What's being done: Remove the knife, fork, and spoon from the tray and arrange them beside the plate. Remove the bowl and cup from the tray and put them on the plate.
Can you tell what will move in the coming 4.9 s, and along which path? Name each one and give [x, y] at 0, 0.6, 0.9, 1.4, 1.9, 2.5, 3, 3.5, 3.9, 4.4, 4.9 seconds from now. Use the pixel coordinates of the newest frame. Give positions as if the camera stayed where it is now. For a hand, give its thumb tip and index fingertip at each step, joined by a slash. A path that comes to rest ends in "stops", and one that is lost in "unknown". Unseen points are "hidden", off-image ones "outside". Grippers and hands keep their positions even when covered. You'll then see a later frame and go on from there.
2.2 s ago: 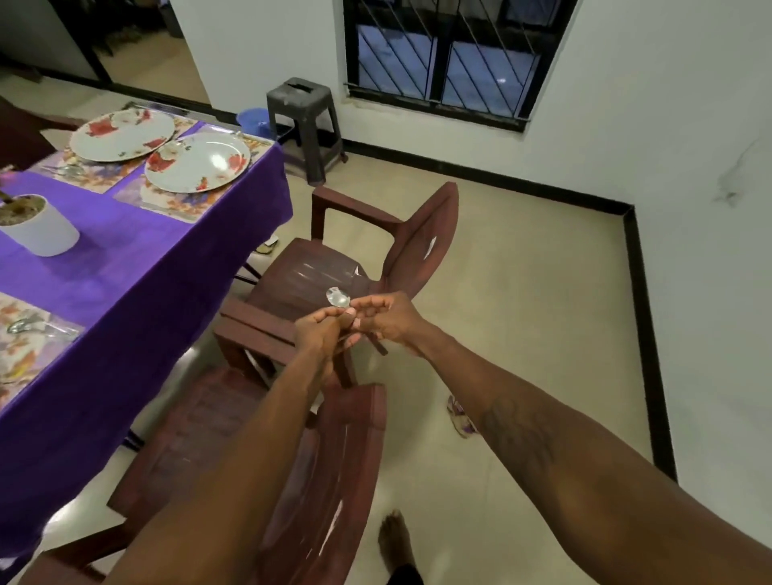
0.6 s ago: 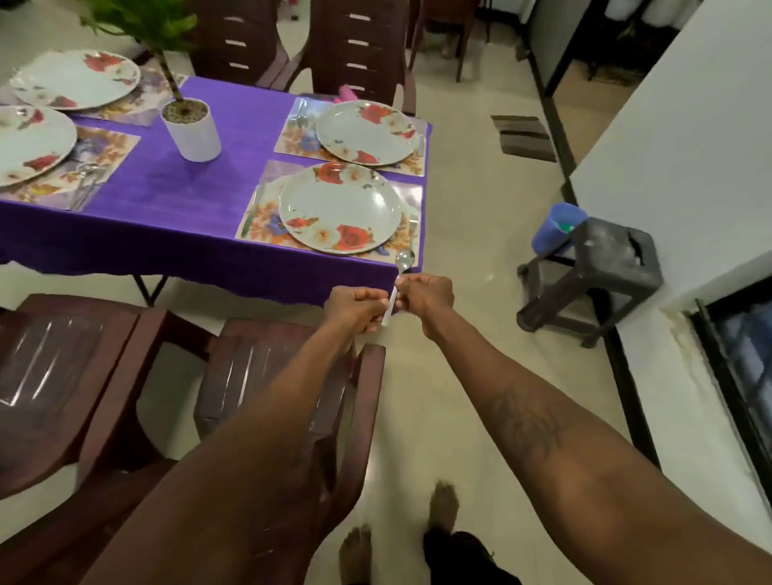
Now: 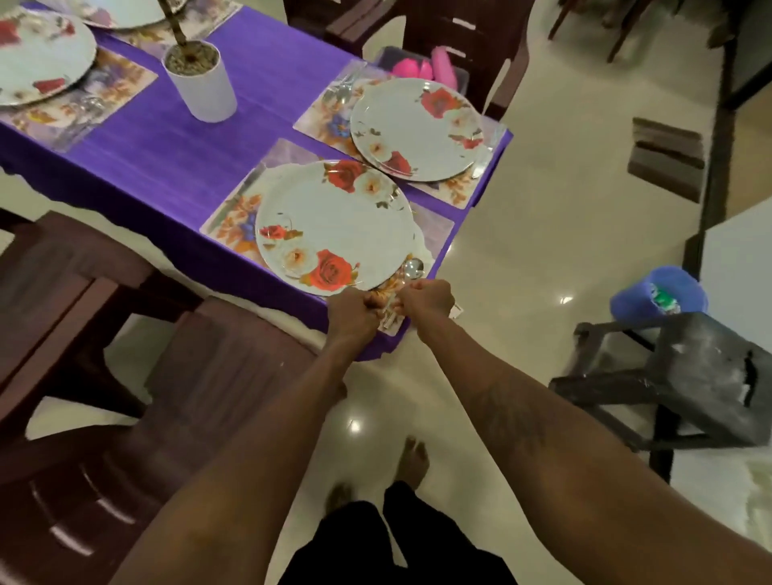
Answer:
pink bowl: [426, 72] [426, 72] [426, 72] [426, 72] [426, 72] [426, 72] [426, 72] [421, 67] [419, 70] [422, 58] [423, 9]
pink bowl: [407, 70] [407, 70] [407, 70] [407, 70] [407, 70] [407, 70] [407, 70] [402, 69] [405, 81] [406, 72] [409, 34]
left hand: [377, 311]/[380, 304] [394, 285]/[395, 284] [430, 216]/[434, 218] [513, 93]/[518, 94] [485, 43]/[483, 54] [459, 63]/[456, 68] [440, 75]/[437, 83] [405, 50]/[391, 76] [407, 61]/[386, 88] [419, 55]/[405, 79] [420, 16]/[411, 32]
right hand: [407, 293]/[403, 292] [420, 262]/[419, 259] [449, 203]/[447, 201] [514, 101]/[515, 99] [486, 48]/[488, 46] [453, 49]/[457, 55] [442, 70]/[444, 73] [421, 64]/[424, 68] [419, 68]/[423, 64] [418, 55]/[422, 57] [425, 12]/[413, 10]

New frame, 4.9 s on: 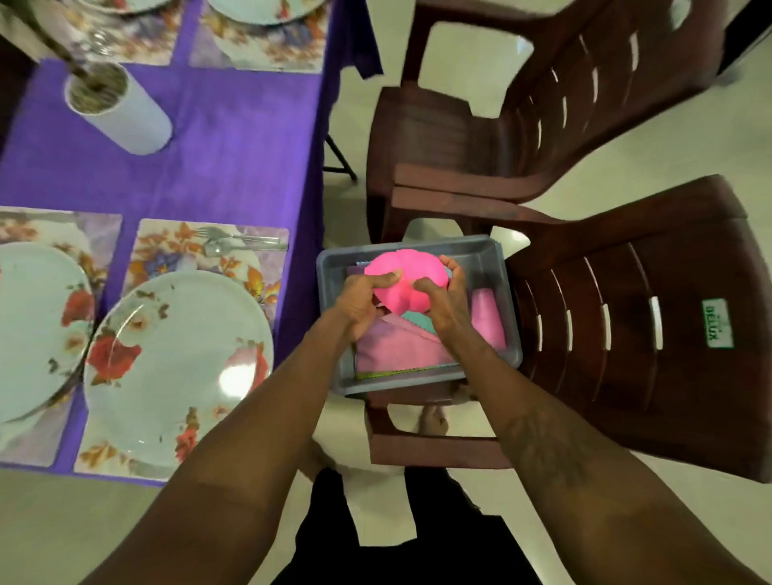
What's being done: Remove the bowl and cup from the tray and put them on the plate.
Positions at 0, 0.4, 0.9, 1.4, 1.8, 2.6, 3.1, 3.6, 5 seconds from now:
pink bowl: [423, 277] [311, 266] [185, 323] [177, 351] [151, 361] [135, 359] stops
pink bowl: [393, 275] [273, 273] [92, 344] [36, 386] [35, 376] outside outside outside hidden
left hand: [401, 280]/[397, 276] [270, 258]/[277, 255] [27, 359]/[76, 329] outside/[26, 365] outside/[28, 356] outside outside outside outside/[183, 14]
right hand: [413, 284]/[438, 261] [278, 285]/[311, 238] [165, 321]/[179, 305] [182, 341]/[190, 336] [151, 359]/[160, 347] outside/[1, 325] outside outside outside

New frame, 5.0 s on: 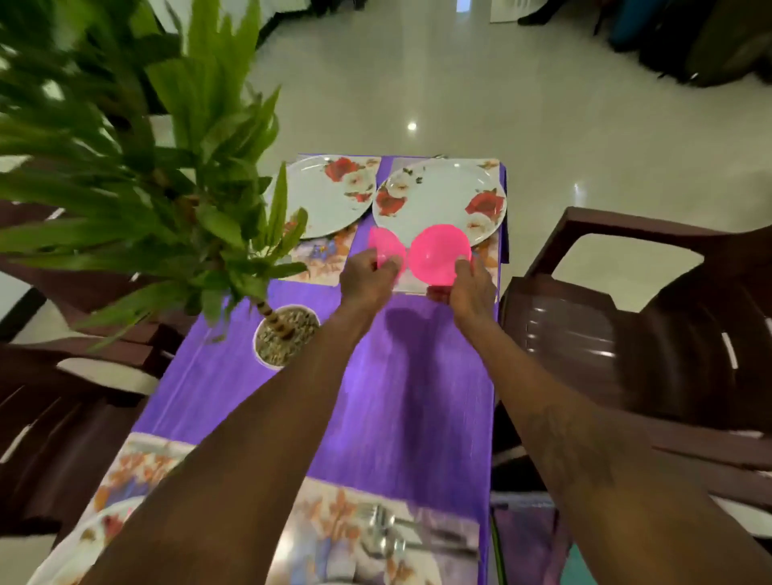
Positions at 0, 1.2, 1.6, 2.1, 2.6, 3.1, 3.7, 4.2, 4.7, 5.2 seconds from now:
pink bowl: [439, 255] [438, 201] stops
pink bowl: [386, 247] [343, 207] [324, 197] [318, 190] stops
left hand: [400, 258]/[395, 272] [353, 225]/[361, 230] [324, 220]/[320, 202] [326, 213]/[308, 193] [355, 251]/[347, 236] [397, 368]/[393, 342] outside outside outside outside
right hand: [457, 256]/[456, 252] [365, 211]/[363, 196] [338, 206]/[335, 205] [336, 197]/[331, 182] [367, 236]/[363, 233] [394, 351]/[390, 344] outside outside outside outside

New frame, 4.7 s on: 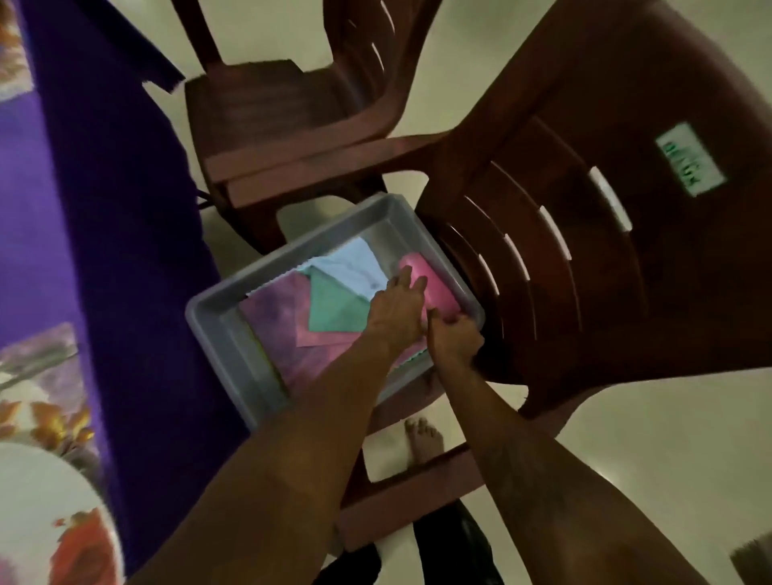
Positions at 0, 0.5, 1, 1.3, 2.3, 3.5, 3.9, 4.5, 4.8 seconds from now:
translucent pink cup: [431, 289] [419, 289] [356, 296] [167, 369] outside outside stops
translucent pink cup: [428, 286] [413, 284] [338, 305] [159, 381] outside hidden hidden hidden hidden
left hand: [425, 314]/[422, 278] [413, 315]/[427, 281] [361, 336]/[340, 256] [181, 427]/[97, 333] outside outside outside outside outside
right hand: [433, 306]/[442, 319] [423, 299]/[424, 304] [357, 287]/[344, 285] [143, 378]/[126, 385] outside outside outside outside outside

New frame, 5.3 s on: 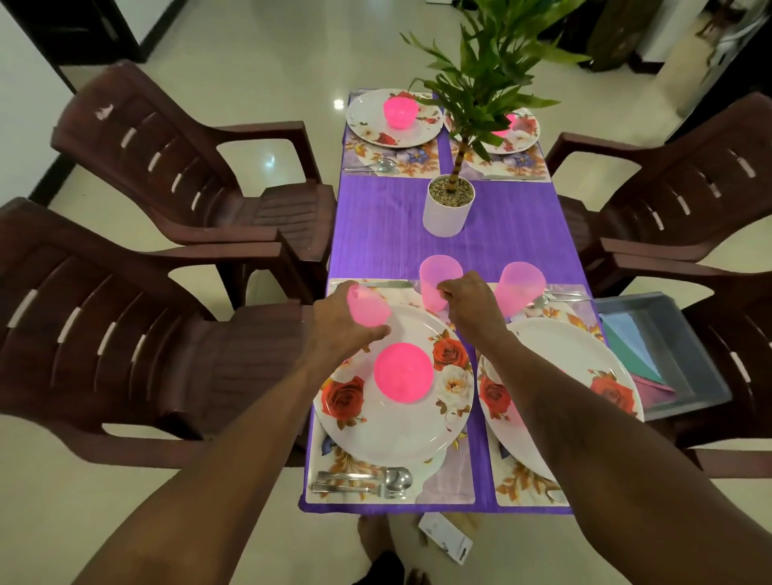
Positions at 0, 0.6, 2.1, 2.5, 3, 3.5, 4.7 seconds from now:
translucent pink cup: [368, 306] [427, 310] outside outside outside outside [648, 83]
translucent pink cup: hidden hidden outside outside outside outside [642, 121]
left hand: [388, 328]/[360, 288] [455, 334]/[417, 292] outside outside outside outside [639, 108]/[636, 121]
right hand: [452, 299]/[442, 291] [476, 292]/[471, 289] outside outside outside outside [657, 64]/[643, 69]

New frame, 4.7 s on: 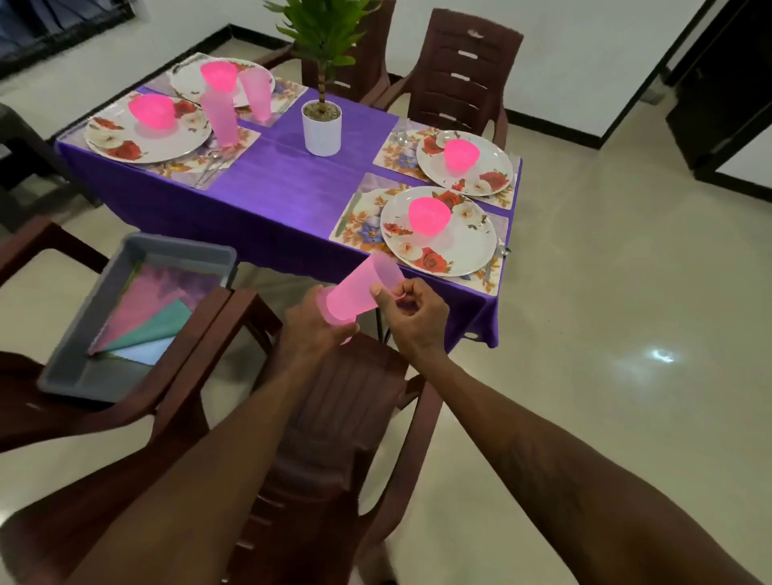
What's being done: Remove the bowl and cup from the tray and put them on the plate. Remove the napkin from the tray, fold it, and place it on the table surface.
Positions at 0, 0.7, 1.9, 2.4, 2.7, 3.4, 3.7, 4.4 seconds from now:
translucent pink cup: [364, 287] [395, 157] [394, 134] stops
translucent pink cup: [332, 310] [350, 177] [383, 150] [391, 160] [385, 158] stops
left hand: [358, 323]/[330, 293] [373, 184]/[333, 164] [397, 160]/[369, 140] [399, 170]/[368, 147] [398, 175]/[368, 156] [381, 191]/[354, 170] [373, 197]/[350, 181] [313, 337]/[294, 298]
right hand: [379, 283]/[396, 293] [403, 145]/[415, 157] [411, 142]/[413, 119] [409, 164]/[401, 152] [402, 161]/[397, 142] [394, 182]/[394, 172] [400, 176]/[398, 173] [322, 301]/[317, 282]

